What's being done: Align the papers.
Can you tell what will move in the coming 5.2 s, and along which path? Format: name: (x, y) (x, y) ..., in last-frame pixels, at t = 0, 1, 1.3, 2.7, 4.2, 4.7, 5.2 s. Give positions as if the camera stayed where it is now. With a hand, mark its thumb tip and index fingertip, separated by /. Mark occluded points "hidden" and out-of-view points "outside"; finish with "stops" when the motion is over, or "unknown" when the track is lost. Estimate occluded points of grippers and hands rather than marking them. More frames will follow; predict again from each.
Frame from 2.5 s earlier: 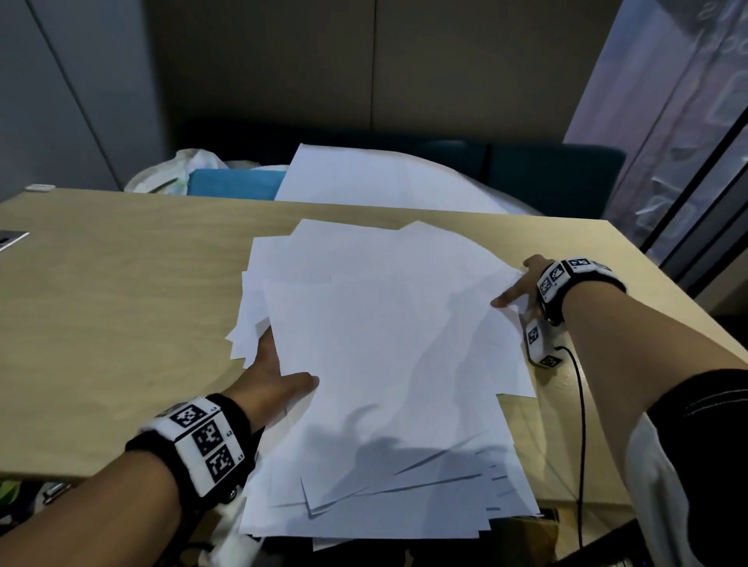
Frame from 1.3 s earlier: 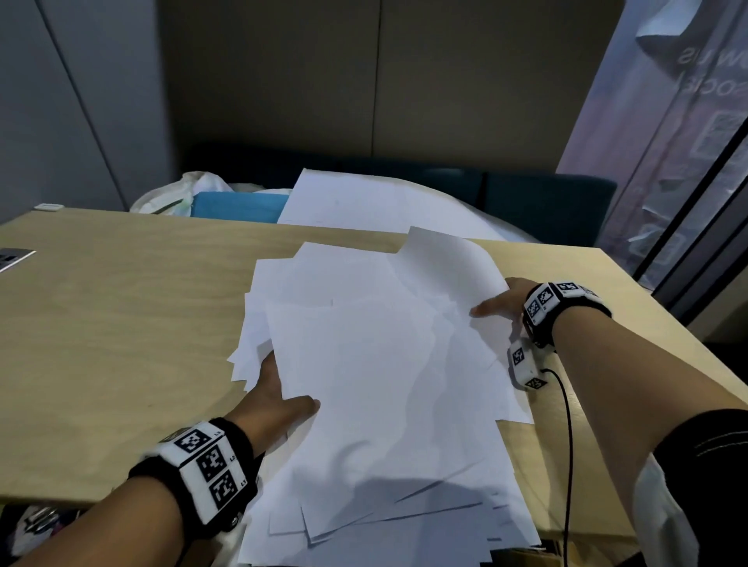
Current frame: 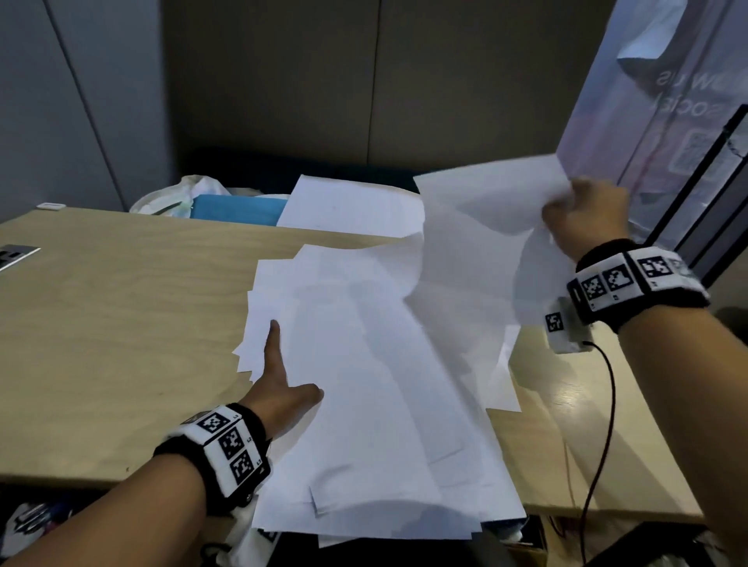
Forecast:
stack of white paper sheets: (368, 392) (381, 401) (375, 395) (374, 407) (380, 403) (375, 408) (380, 402)
left hand: (323, 389)/(276, 319) (329, 401)/(319, 360) (319, 395)/(309, 353) (329, 401)/(267, 333) (313, 368)/(320, 379) unknown
right hand: (554, 201)/(553, 205) (466, 323)/(488, 308) (467, 346)/(505, 334) (588, 206)/(588, 199) (375, 475)/(359, 459) (442, 386)/(411, 365) (489, 473)/(414, 483)

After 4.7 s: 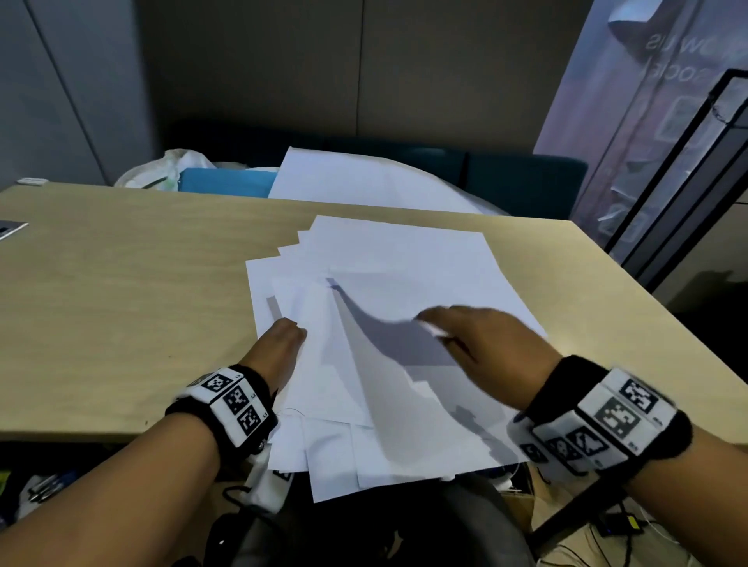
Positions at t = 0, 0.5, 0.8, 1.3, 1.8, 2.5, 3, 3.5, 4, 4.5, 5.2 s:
stack of white paper sheets: (380, 357) (383, 354) (384, 355) (384, 363) (379, 364) (382, 369) (390, 360) (400, 338) (379, 332) (362, 338) (356, 350)
right hand: (442, 334)/(412, 317) (485, 411)/(417, 422) (498, 390)/(428, 401) (405, 297)/(424, 309) (433, 307)/(413, 310) (404, 339)/(405, 316) (472, 332)/(504, 314) (463, 351)/(468, 322) (495, 313)/(522, 311) (487, 292)/(503, 289) (543, 119)/(545, 121)

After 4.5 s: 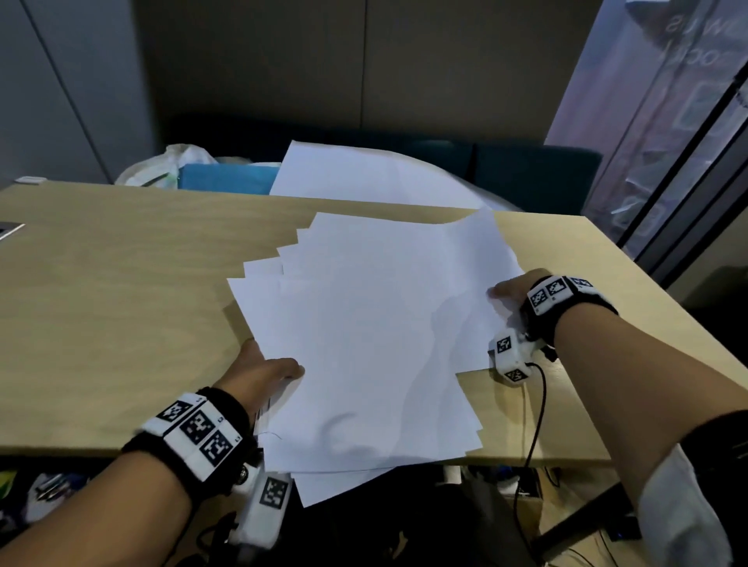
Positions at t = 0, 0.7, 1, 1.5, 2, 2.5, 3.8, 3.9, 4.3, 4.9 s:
stack of white paper sheets: (365, 345) (359, 357) (359, 355) (363, 354) (355, 358) (355, 360) (356, 364) (349, 351) (342, 342) (345, 361)
left hand: (308, 363)/(280, 350) (295, 362)/(280, 342) (271, 318)/(276, 333) (303, 359)/(268, 339) (302, 359)/(267, 336) (306, 363)/(272, 339) (294, 315)/(316, 337) (280, 307)/(310, 341) (276, 328)/(304, 344) (280, 338)/(291, 345)
right hand: (497, 297)/(514, 293) (562, 113)/(564, 114) (444, 302)/(448, 305) (452, 298)/(470, 302) (442, 304)/(436, 293) (436, 307)/(440, 294) (400, 340)/(399, 330) (389, 397)/(382, 383) (315, 385)/(324, 390) (430, 369)/(393, 380)

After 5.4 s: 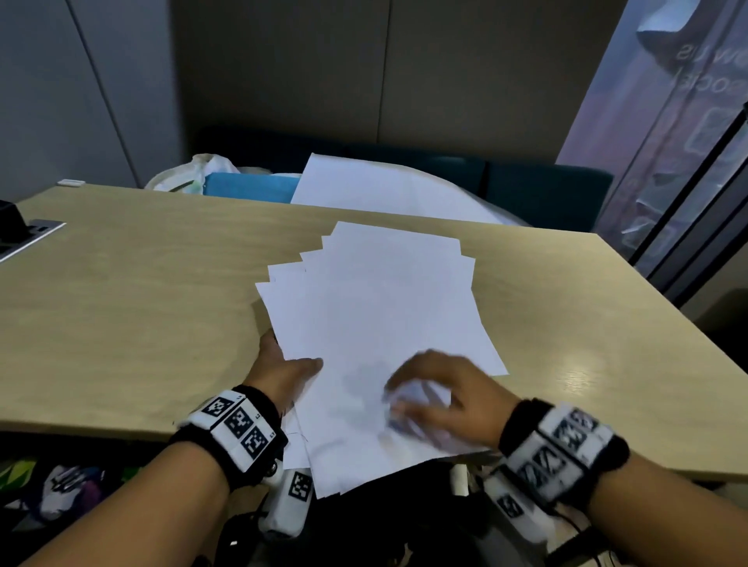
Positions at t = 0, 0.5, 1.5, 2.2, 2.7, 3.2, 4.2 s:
single white paper sheet: hidden hidden hidden (426, 262) (419, 231) stops
left hand: (319, 359)/(290, 330) (316, 362)/(297, 322) (314, 361)/(292, 320) (268, 307)/(314, 331) (311, 346)/(313, 340) (302, 342)/(304, 329) (319, 351)/(310, 330)
right hand: (392, 408)/(387, 396) (446, 313)/(449, 301) (520, 182)/(511, 185) (437, 364)/(419, 369) (407, 402)/(408, 385) (453, 326)/(482, 327) (432, 289)/(436, 284)

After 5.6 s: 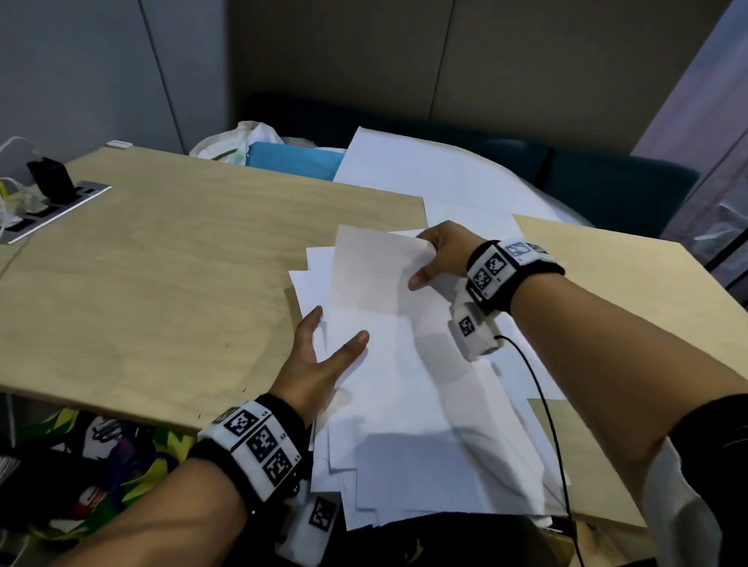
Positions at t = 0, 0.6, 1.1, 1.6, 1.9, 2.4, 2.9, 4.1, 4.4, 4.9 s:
stack of white paper sheets: (409, 380) (417, 378) (418, 377) (420, 378) (418, 380) (419, 378) (421, 377) (335, 392) (338, 399) (358, 407)
single white paper sheet: (473, 220) (473, 220) (464, 229) (457, 231) (453, 232) (459, 234) (484, 190) hidden hidden hidden
left hand: (361, 334)/(324, 301) (368, 380)/(347, 314) (370, 377)/(352, 321) (371, 378)/(352, 321) (371, 379)/(353, 321) (372, 376)/(354, 321) (369, 376)/(357, 332) (285, 385)/(235, 324) (284, 406)/(257, 336) (300, 398)/(248, 313)
right hand: (416, 289)/(419, 268) (491, 256)/(502, 243) (497, 262)/(501, 253) (504, 270)/(518, 258) (501, 267)/(504, 249) (510, 277)/(525, 267) (511, 180)/(516, 172) (472, 349)/(524, 343) (489, 351)/(497, 337) (584, 238)/(571, 234)

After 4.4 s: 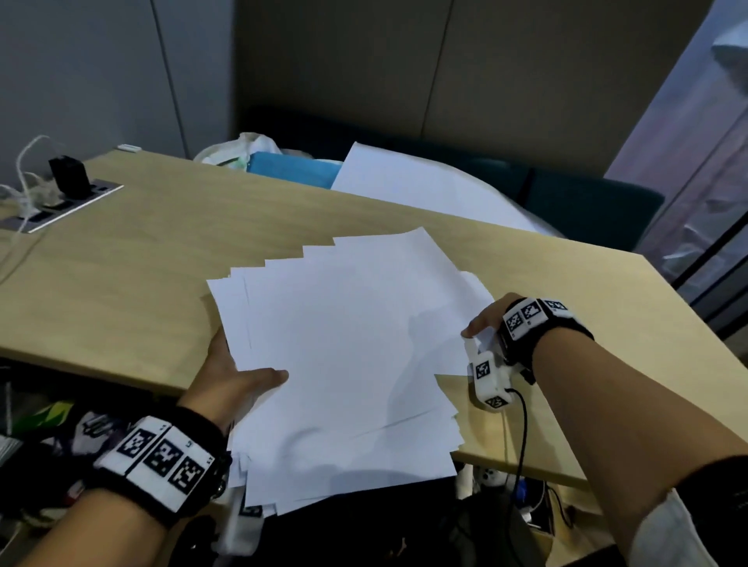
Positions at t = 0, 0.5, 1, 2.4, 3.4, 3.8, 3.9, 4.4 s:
stack of white paper sheets: (337, 374) (355, 381) (387, 366) (380, 362) (384, 363) (396, 375) (395, 372) (395, 360)
single white paper sheet: hidden hidden (453, 274) (453, 274) (436, 274) (475, 189) (476, 175) (425, 354)
left hand: (290, 377)/(265, 318) (303, 371)/(259, 296) (339, 321)/(336, 311) (340, 335)/(299, 302) (343, 358)/(320, 312) (348, 366)/(328, 325) (351, 364)/(329, 325) (374, 345)/(343, 323)
right hand: (470, 339)/(477, 329) (548, 239)/(539, 237) (503, 210)/(485, 201) (397, 455)/(390, 414) (481, 313)/(492, 329) (571, 186)/(565, 159) (580, 176)/(578, 146) (485, 353)/(481, 332)

